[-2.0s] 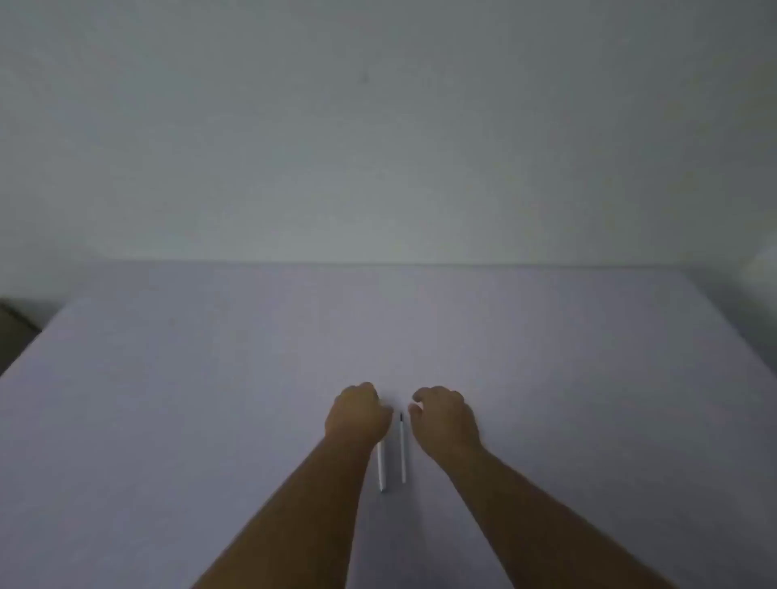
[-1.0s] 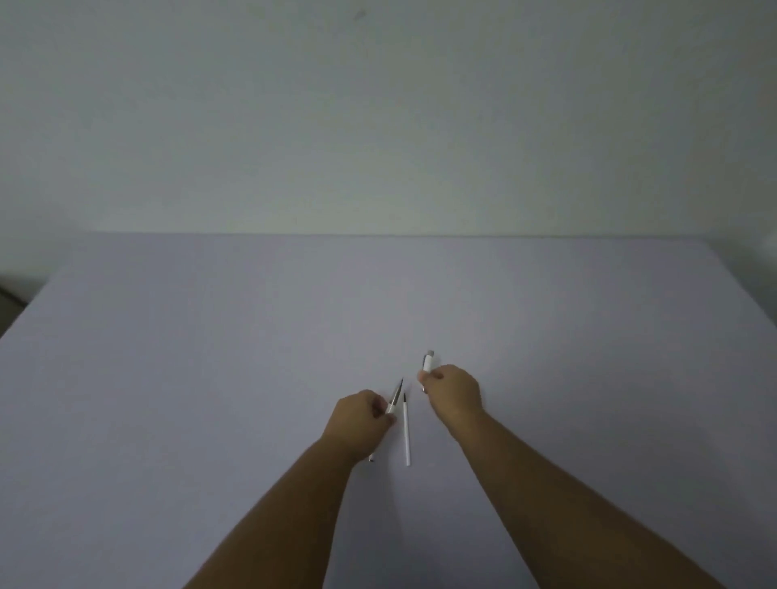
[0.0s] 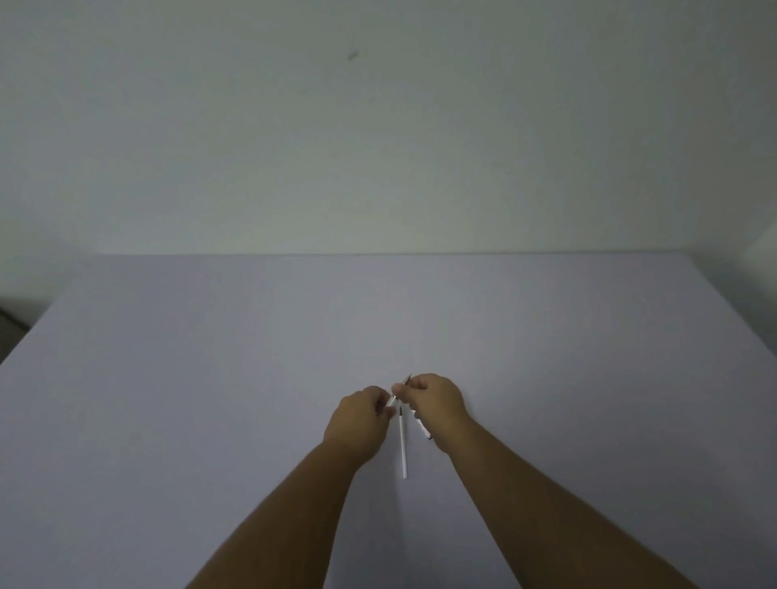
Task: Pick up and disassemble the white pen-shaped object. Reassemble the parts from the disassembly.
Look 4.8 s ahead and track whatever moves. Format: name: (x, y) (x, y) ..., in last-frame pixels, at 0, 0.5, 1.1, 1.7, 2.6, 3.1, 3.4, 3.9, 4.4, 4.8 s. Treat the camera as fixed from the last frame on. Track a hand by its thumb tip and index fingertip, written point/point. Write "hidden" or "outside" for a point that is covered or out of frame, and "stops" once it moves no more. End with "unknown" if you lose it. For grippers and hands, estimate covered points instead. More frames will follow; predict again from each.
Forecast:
white pen barrel: (387, 406) (392, 399) (390, 398) (389, 396) (394, 398) (394, 397) (394, 398) (387, 405) (387, 424) (390, 423)
silver pen tip section: (402, 387) (407, 383) (404, 383) (402, 382) (409, 384) (411, 381) (413, 377) (433, 357) (433, 398) (434, 427)
clear refill with dark ink: hidden hidden hidden hidden hidden hidden hidden (407, 383) (404, 404) (406, 403)
left hand: (389, 400)/(386, 402) (391, 394)/(394, 395) (387, 391)/(389, 395) (388, 391)/(390, 394) (391, 393)/(393, 397) (391, 389)/(393, 394) (390, 393)/(391, 400) (389, 403)/(398, 398) (388, 423)/(396, 416) (389, 422)/(399, 415)
right hand: (393, 385)/(398, 397) (400, 381)/(398, 381) (402, 379)/(400, 379) (405, 369)/(403, 376) (403, 375)/(405, 382) (406, 377)/(402, 375) (410, 375)/(402, 371) (434, 351)/(436, 344) (447, 421)/(438, 419) (439, 417)/(437, 417)

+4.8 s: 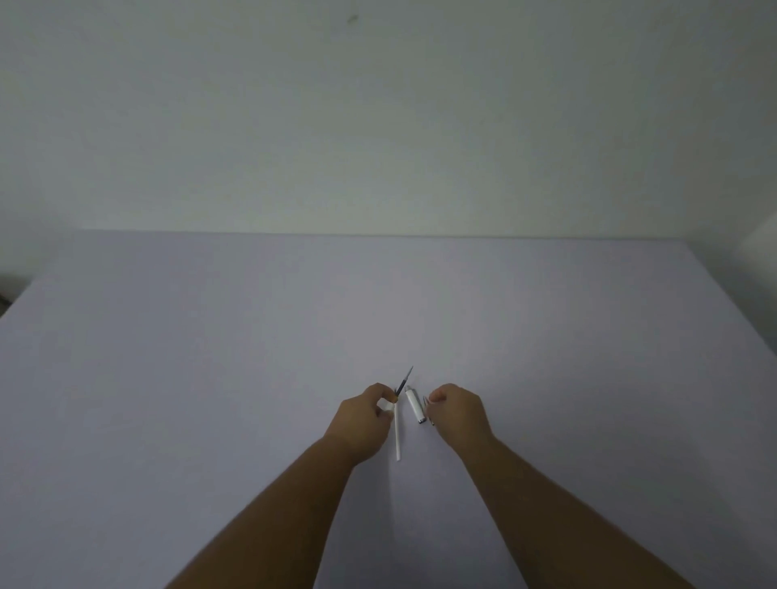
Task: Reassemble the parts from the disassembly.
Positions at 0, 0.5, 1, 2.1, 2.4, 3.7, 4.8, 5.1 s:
white pen barrel: (385, 406) (392, 403) (382, 405) (361, 395) (373, 405) (397, 400) stops
silver pen tip section: (429, 410) (427, 413) (427, 413) (427, 413) (427, 413) (427, 413) (437, 352) (426, 357)
white ink refill: (397, 427) (397, 427) (397, 427) (390, 418) (408, 370) (405, 389) stops
clear refill with dark ink: (402, 386) (409, 386) (444, 412) stops
left hand: (384, 405)/(394, 398) (395, 402)/(403, 393) (383, 406)/(382, 390) (362, 395)/(355, 393) (376, 408)/(369, 407) (399, 402)/(394, 400) (394, 407)/(397, 392) (397, 406)/(401, 391)
right hand: (434, 400)/(432, 400) (414, 381)/(412, 384) (439, 402)/(440, 415) (403, 421)/(401, 421) (409, 374)/(405, 380) (403, 375)/(406, 387) (431, 356)/(429, 360) (417, 362)/(417, 364)

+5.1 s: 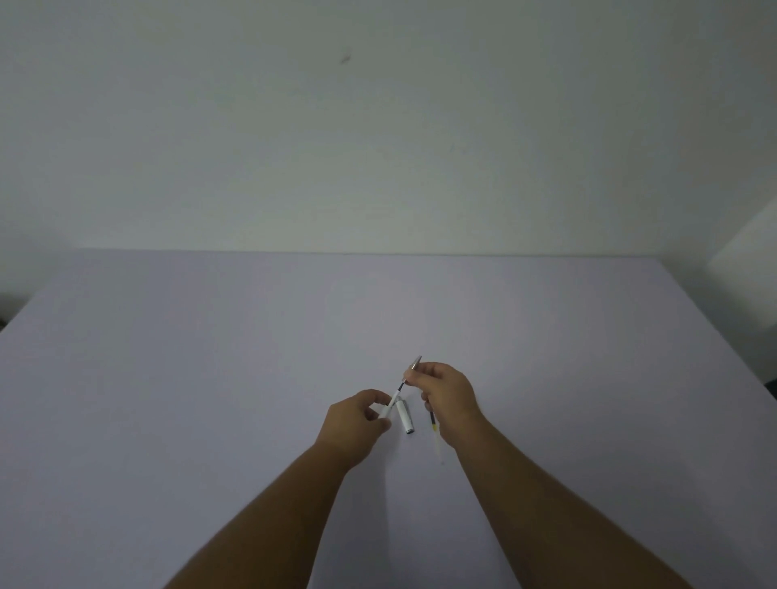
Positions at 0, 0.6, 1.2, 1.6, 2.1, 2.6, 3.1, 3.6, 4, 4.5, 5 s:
white pen barrel: (384, 414) (386, 407) (392, 399) (393, 400) (393, 397) (390, 396) (392, 399) (391, 397) (390, 397) (388, 407) (372, 438)
silver pen tip section: (414, 367) (398, 383) (404, 380) (405, 382) (405, 378) (402, 381) (404, 383) (399, 383) (400, 380) (397, 387) (377, 390)
left hand: (387, 415)/(391, 400) (388, 409)/(384, 406) (395, 401)/(393, 398) (396, 403)/(395, 401) (396, 400)/(391, 403) (395, 399)/(391, 397) (395, 403)/(391, 403) (395, 401)/(391, 399) (395, 400)/(391, 397) (393, 407)/(389, 403) (371, 421)/(386, 419)
right hand: (406, 372)/(406, 374) (389, 389)/(390, 390) (397, 368)/(401, 379) (394, 373)/(409, 386) (394, 369)/(396, 379) (394, 365)/(397, 376) (390, 367)/(402, 385) (391, 366)/(397, 385) (394, 374)/(393, 377) (391, 370)/(397, 381) (396, 406)/(411, 401)

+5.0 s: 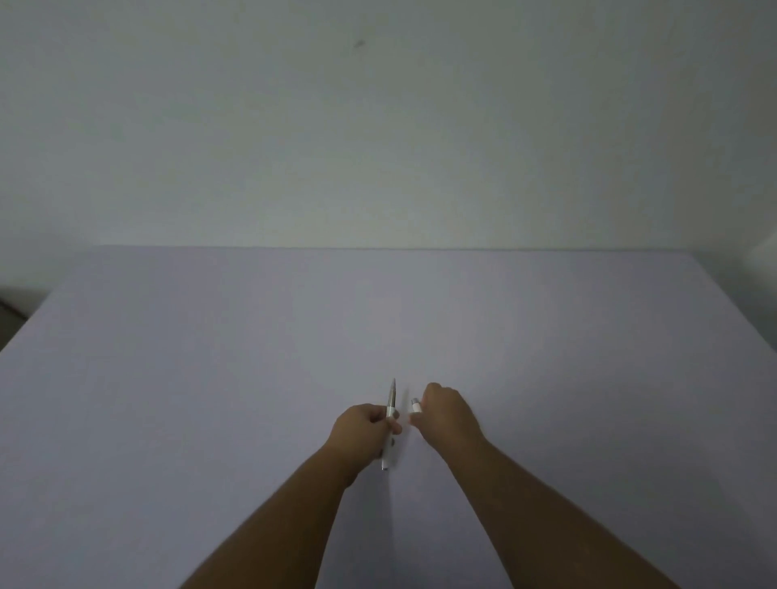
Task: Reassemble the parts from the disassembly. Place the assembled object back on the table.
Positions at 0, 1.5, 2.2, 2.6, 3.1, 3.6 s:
white pen barrel: (387, 442) (402, 445) (401, 448) (405, 451) stops
white pen cap: (416, 409) (415, 390) (411, 396) stops
clear refill with dark ink: (459, 442) (459, 442) (459, 442) (452, 424) (434, 422) (435, 422)
left hand: (386, 425)/(402, 423) (401, 422)/(419, 430) (409, 420)/(410, 427) stops
right hand: (412, 408)/(427, 403) (412, 385)/(409, 393) (422, 384)/(421, 401) (452, 421)/(457, 423) (433, 418)/(433, 425) (428, 418)/(429, 427)

